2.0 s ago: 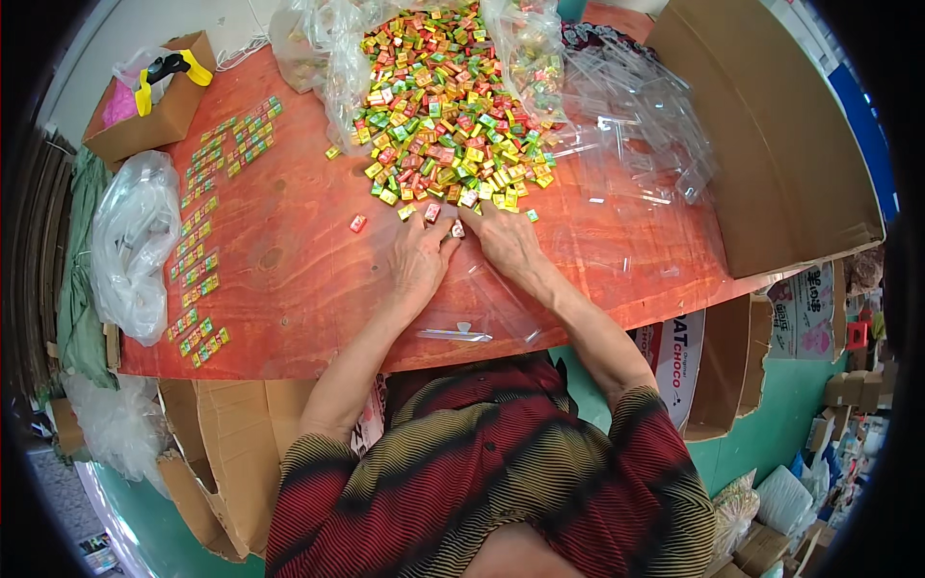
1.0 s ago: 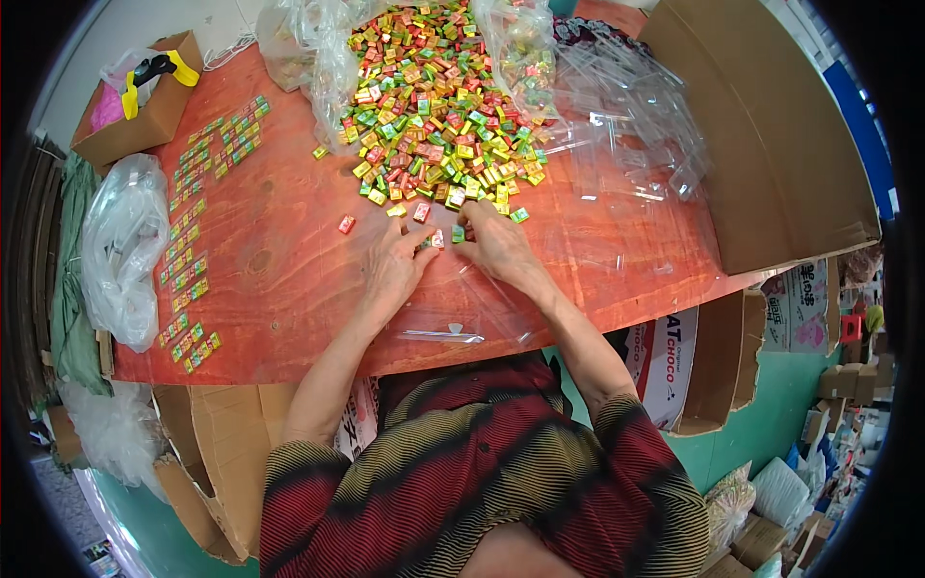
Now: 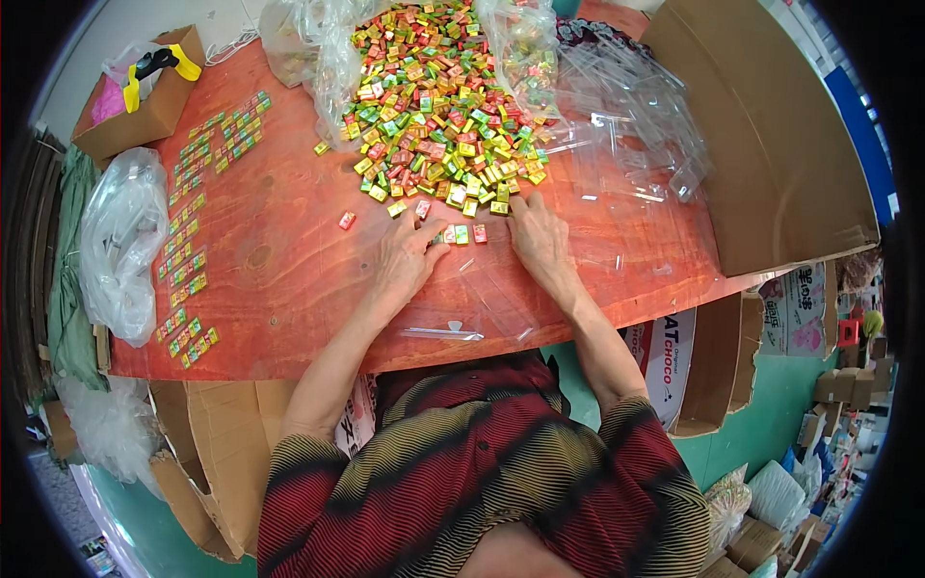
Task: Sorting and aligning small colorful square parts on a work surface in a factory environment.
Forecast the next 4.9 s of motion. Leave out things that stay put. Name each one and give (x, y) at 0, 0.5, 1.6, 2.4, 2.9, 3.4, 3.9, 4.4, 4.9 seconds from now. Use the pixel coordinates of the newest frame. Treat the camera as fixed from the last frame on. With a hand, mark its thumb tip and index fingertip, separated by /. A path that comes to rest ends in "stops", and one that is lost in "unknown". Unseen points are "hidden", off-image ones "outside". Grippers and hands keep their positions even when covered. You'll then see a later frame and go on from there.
row of colorful wrapped candies: (452, 234) (453, 236) (456, 233) (454, 234) (463, 234) (457, 236) (443, 277) (429, 311) (413, 298)
clear plastic tray: (441, 325) (441, 325) (441, 325) (441, 325) (441, 325) (441, 325) (441, 325) (430, 313) (415, 300)
left hand: (446, 250)/(445, 222) (439, 255)/(444, 220) (437, 259)/(436, 225) (434, 252)/(435, 224) (444, 249)/(443, 218) (451, 251)/(452, 224) (434, 287)/(435, 263) (433, 354)/(405, 306) (427, 339)/(383, 284)
right hand: (514, 222)/(519, 207) (480, 252)/(475, 223) (524, 306)/(511, 273) (549, 268)/(531, 253) (495, 248)/(494, 231) (484, 252)/(478, 222) (471, 289)/(462, 263) (460, 373)/(465, 315) (449, 367)/(450, 301)

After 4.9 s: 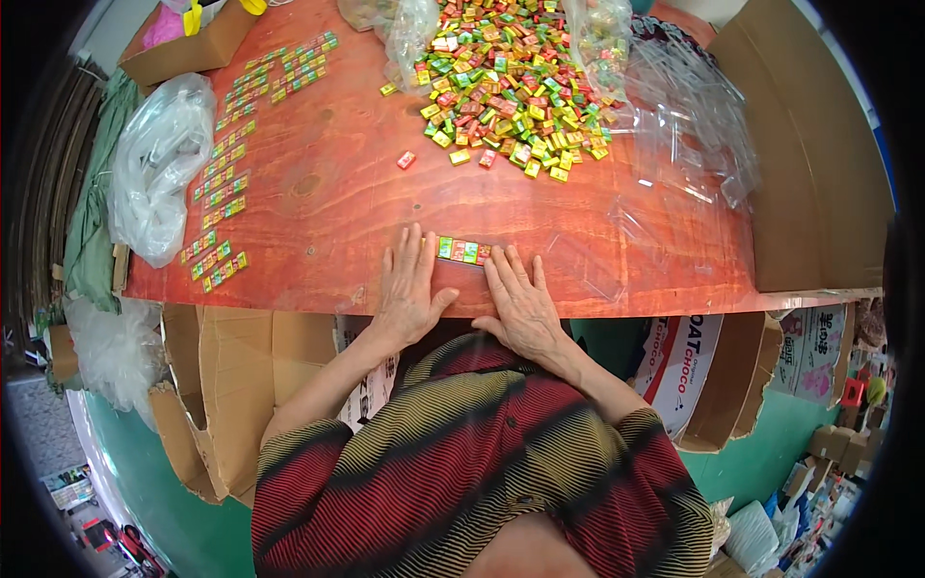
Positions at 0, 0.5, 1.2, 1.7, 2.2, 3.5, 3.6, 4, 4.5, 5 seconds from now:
row of colorful wrapped candies: (458, 250) (454, 245) (439, 239) (369, 233) (345, 233) stops
clear plastic tray: (458, 253) (453, 248) (438, 241) (369, 233) (345, 230) stops
clear plastic tray: (584, 266) (584, 266) (584, 266) (556, 256) (503, 262) stops
left hand: (463, 295)/(427, 232) (433, 257)/(416, 216) (443, 251)/(438, 216) (402, 245)/(391, 210) (414, 172)/(411, 149) (497, 200)/(496, 170) (501, 202)/(499, 169) (505, 200)/(500, 174) (507, 204)/(501, 181) (511, 207)/(515, 176)
right hand: (479, 329)/(492, 261) (481, 329)/(488, 263) (475, 319)/(474, 253) (536, 265)/(544, 236) (458, 169)/(455, 158) (529, 191)/(524, 174) (536, 181)/(532, 162) (529, 176)/(539, 166) (544, 182)/(553, 181) (541, 195)/(549, 183)

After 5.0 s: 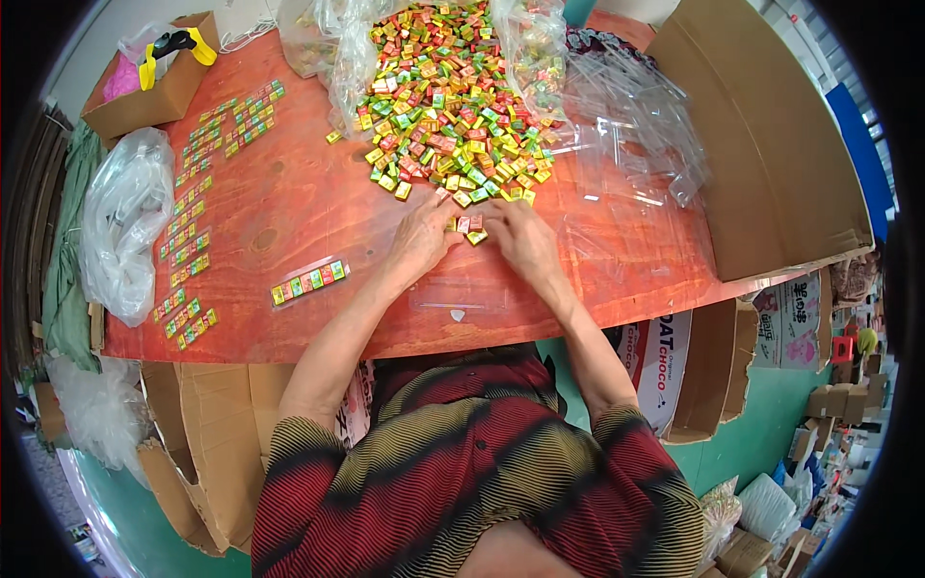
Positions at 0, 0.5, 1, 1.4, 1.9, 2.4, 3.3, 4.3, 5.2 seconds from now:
right hand: (491, 225)/(498, 212) (489, 245)/(502, 228) (492, 231)/(490, 221) (483, 236)/(486, 216) (493, 206)/(506, 207) (477, 197)/(491, 195) (515, 217)/(507, 207) (494, 238)/(506, 227) (480, 244)/(482, 235)

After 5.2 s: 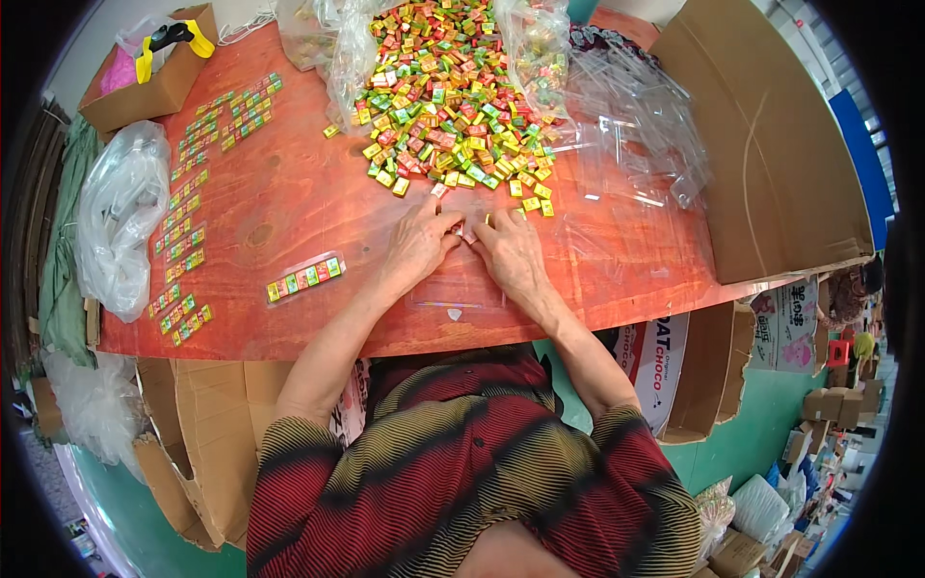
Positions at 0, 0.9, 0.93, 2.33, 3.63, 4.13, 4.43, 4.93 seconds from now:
left hand: (459, 243)/(463, 220) (450, 247)/(455, 218) (453, 246)/(457, 218) (452, 245)/(455, 216) (449, 248)/(450, 216) (432, 247)/(432, 220) (437, 252)/(438, 217) (448, 250)/(448, 225)
right hand: (479, 241)/(482, 232) (492, 245)/(495, 221) (493, 245)/(494, 221) (499, 243)/(506, 232) (523, 231)/(524, 214) (455, 244)/(457, 219) (476, 252)/(479, 208) (473, 253)/(466, 227)

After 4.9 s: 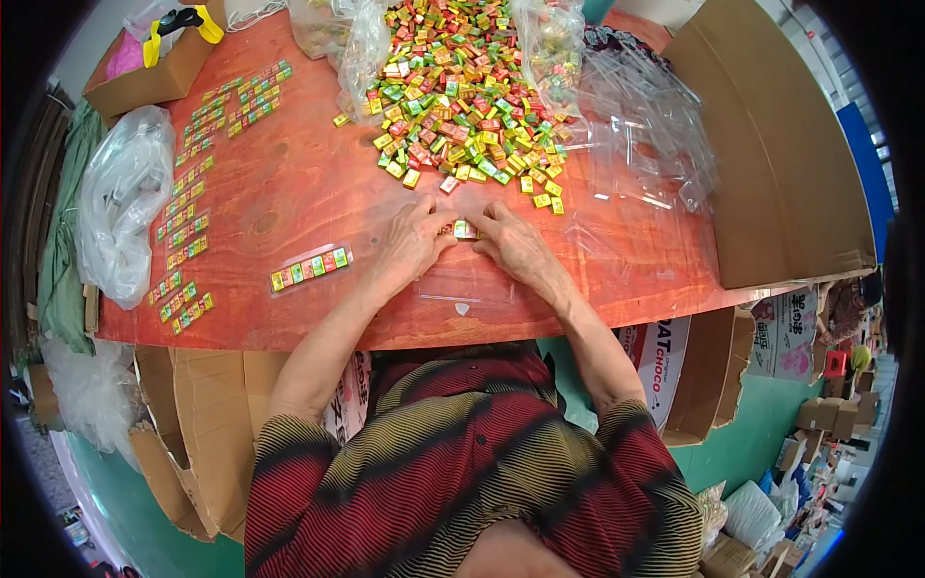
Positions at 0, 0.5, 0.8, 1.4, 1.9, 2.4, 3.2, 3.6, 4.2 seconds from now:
row of colorful wrapped candies: (464, 228) (456, 226) (456, 226) (471, 285) (468, 289) (397, 297) (304, 283) stops
clear plastic tray: (465, 289) (465, 289) (465, 289) (465, 289) (468, 289) (393, 298) (305, 283) stops
clear plastic tray: hidden hidden hidden hidden hidden hidden (520, 261) (520, 261) (438, 268)
left hand: (455, 244)/(457, 219) (427, 236)/(445, 208) (439, 238)/(449, 217) (463, 304)/(456, 269) (471, 337)/(451, 281) (433, 333)/(411, 278) (323, 293)/(300, 256) (438, 304)/(438, 266) (443, 299)/(435, 262)
right hand: (480, 248)/(474, 222) (482, 245)/(474, 222) (480, 246)/(474, 221) (490, 313)/(495, 280) unknown

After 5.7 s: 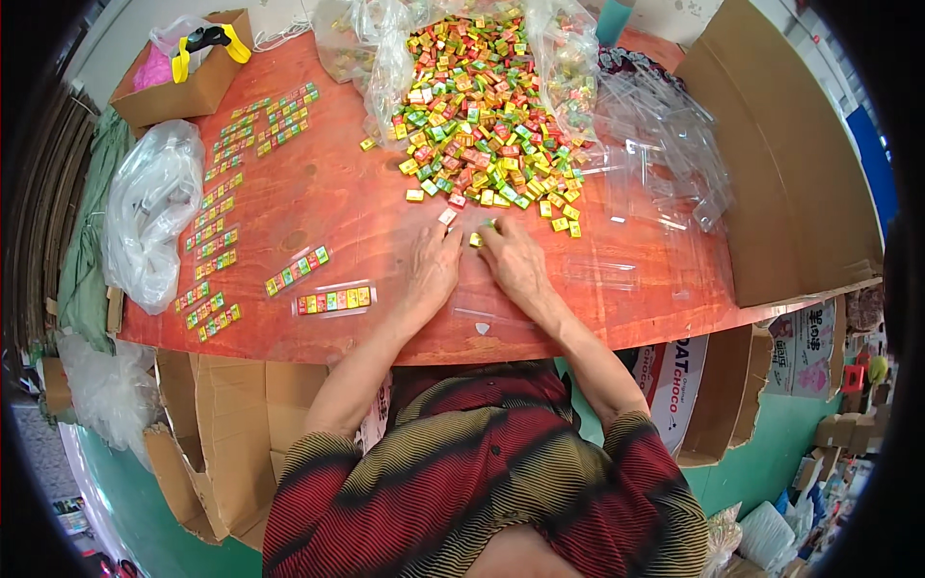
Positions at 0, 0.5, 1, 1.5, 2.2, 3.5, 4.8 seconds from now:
green wrapped candy: (491, 224) (512, 228) (511, 226) (510, 229) (510, 232) (512, 233) (508, 246)
left hand: (460, 252)/(462, 227) (466, 254)/(454, 235) (460, 261)/(453, 243) (466, 263)/(459, 239) (489, 259)/(489, 230) (479, 264)/(476, 230) (493, 261)/(489, 239)
right hand: (483, 252)/(483, 232) (519, 240)/(528, 228) (487, 259)/(490, 242) (497, 248)/(500, 238) (519, 242)/(513, 225) (526, 242)/(516, 233) (563, 244)/(565, 229)

